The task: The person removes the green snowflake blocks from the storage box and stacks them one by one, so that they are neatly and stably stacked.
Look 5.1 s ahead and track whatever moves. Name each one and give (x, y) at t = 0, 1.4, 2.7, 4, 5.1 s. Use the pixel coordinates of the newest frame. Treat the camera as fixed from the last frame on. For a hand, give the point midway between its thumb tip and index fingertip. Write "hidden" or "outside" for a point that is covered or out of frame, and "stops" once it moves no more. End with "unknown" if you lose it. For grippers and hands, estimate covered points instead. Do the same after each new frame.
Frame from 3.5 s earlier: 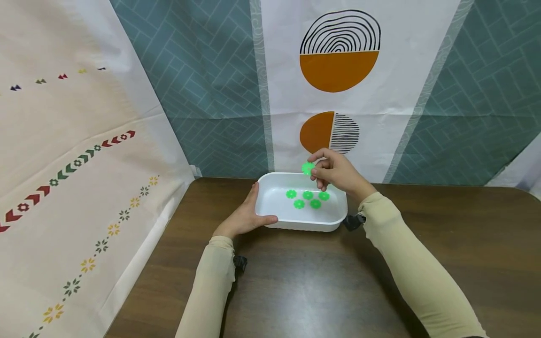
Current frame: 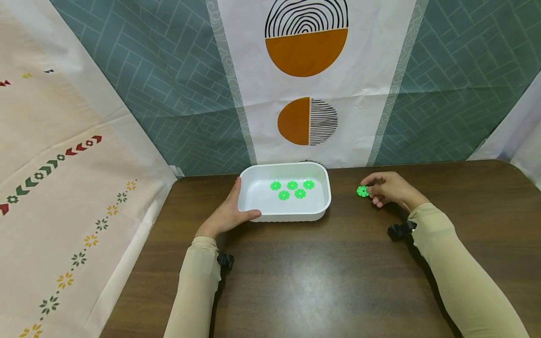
right hand: (363, 189) (363, 188) (363, 187) (368, 173) (328, 166)

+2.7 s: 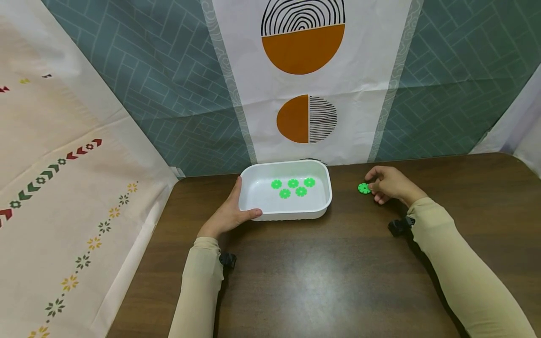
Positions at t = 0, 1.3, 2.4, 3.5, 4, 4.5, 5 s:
right hand: (364, 184) (369, 170) (327, 164) (278, 159) (271, 167) (271, 183) (273, 187)

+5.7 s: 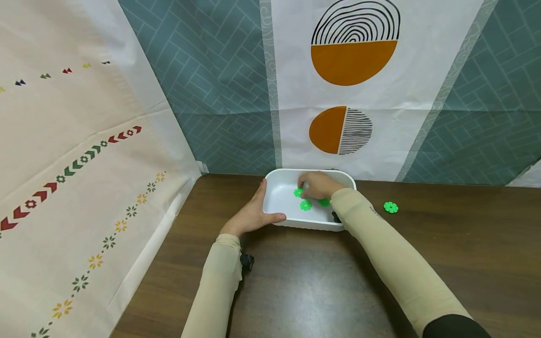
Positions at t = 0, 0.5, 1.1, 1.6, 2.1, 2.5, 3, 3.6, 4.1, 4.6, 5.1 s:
green snowflake block: (299, 192) (299, 192) (298, 193) (297, 195) (297, 195) (296, 188) (302, 171) (321, 170) (344, 175) (351, 180) (371, 182)
right hand: (298, 194) (298, 195) (299, 196) (298, 197) (300, 198) (299, 191) (302, 174) (319, 173) (338, 177) (352, 178) (369, 182)

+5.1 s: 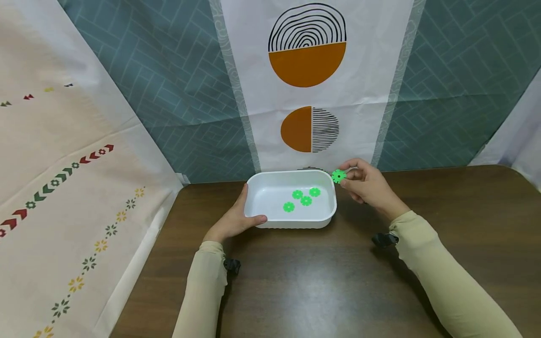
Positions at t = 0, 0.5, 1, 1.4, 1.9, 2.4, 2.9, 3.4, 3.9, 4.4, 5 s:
green snowflake block: (338, 176) (354, 176) (366, 185) (370, 187) (369, 190) (368, 193) stops
right hand: (338, 176) (353, 176) (366, 185) (370, 187) (370, 190) (369, 193) stops

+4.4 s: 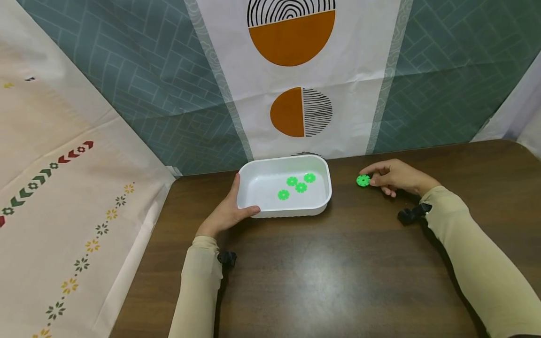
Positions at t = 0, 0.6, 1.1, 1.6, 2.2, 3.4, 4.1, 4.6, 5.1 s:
right hand: (363, 178) (363, 178) (363, 178) (364, 179) (364, 181) (364, 180) (356, 165) (297, 154) (269, 167)

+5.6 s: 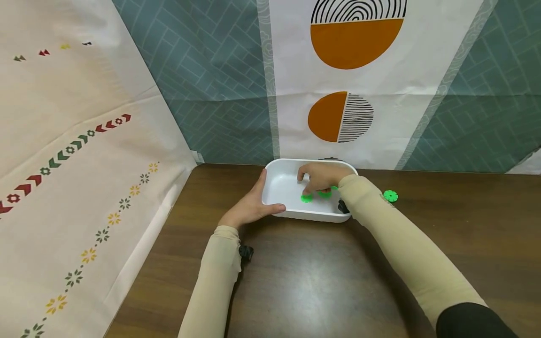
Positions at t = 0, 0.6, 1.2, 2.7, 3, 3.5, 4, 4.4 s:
green snowflake block: (306, 197) (297, 192) (298, 191) (311, 162) (323, 160) (350, 166) (374, 169) (389, 173)
right hand: (299, 190) (295, 192) (298, 193) (312, 161) (323, 159) (350, 165) (374, 167) (389, 172)

